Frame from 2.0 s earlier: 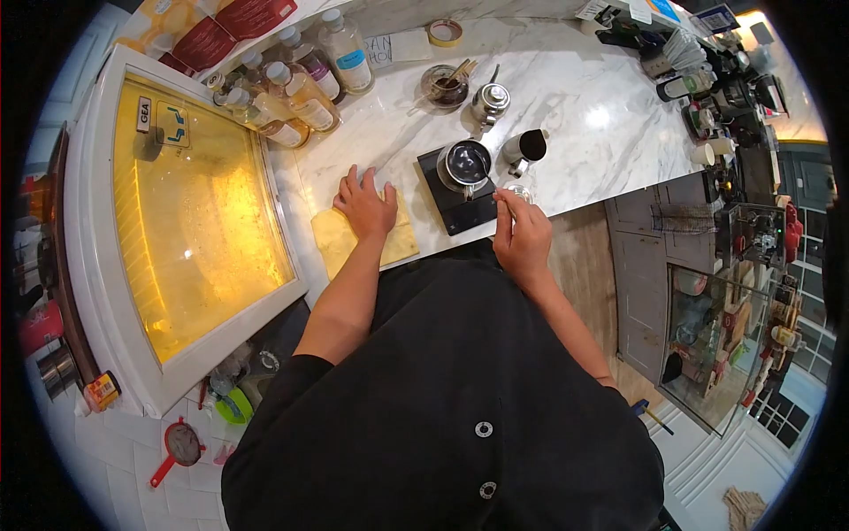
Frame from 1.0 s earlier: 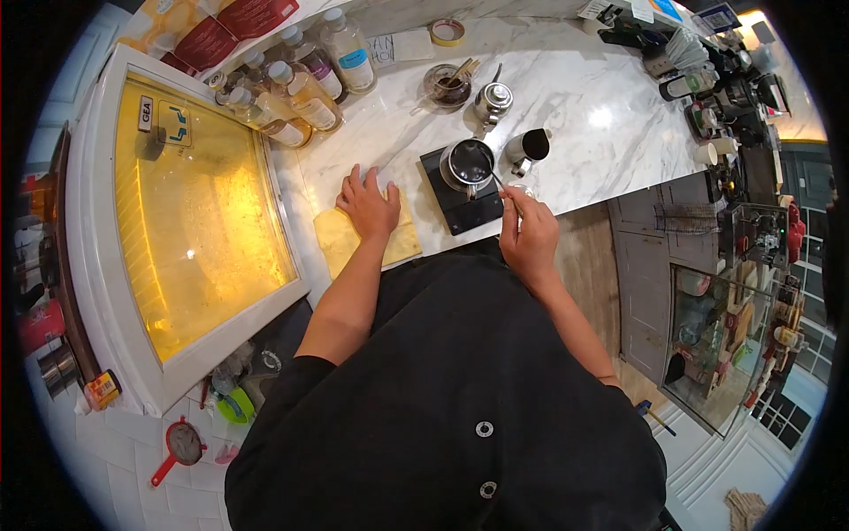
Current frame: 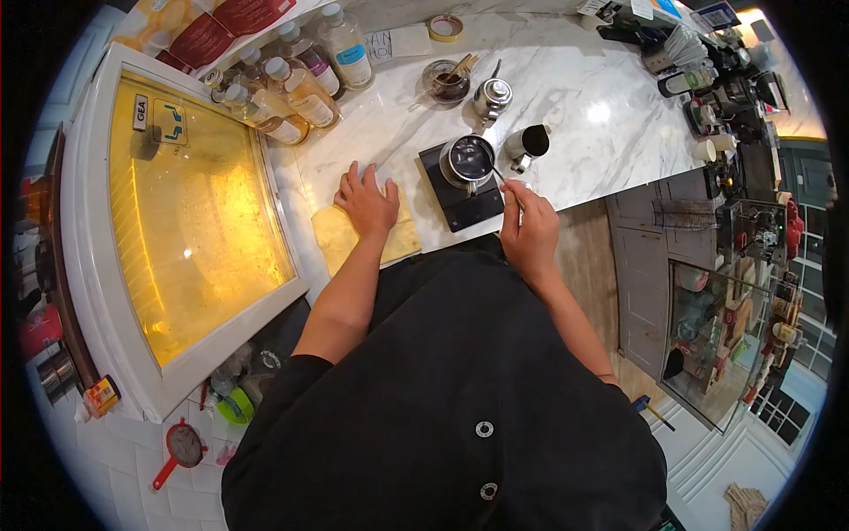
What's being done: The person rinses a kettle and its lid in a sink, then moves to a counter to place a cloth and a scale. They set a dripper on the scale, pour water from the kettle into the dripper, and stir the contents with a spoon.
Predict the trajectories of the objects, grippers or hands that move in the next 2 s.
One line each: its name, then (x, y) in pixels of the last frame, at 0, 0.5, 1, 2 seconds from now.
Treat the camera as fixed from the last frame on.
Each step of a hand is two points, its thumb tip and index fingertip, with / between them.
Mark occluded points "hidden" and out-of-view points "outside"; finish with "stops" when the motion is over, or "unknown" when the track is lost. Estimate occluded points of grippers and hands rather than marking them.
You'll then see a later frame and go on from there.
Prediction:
metal spoon: (499, 175) (496, 174) (504, 179) (564, 147)
right hand: (504, 190)/(506, 180) (505, 191)/(503, 179) (511, 196)/(512, 186) (569, 151)/(569, 143)

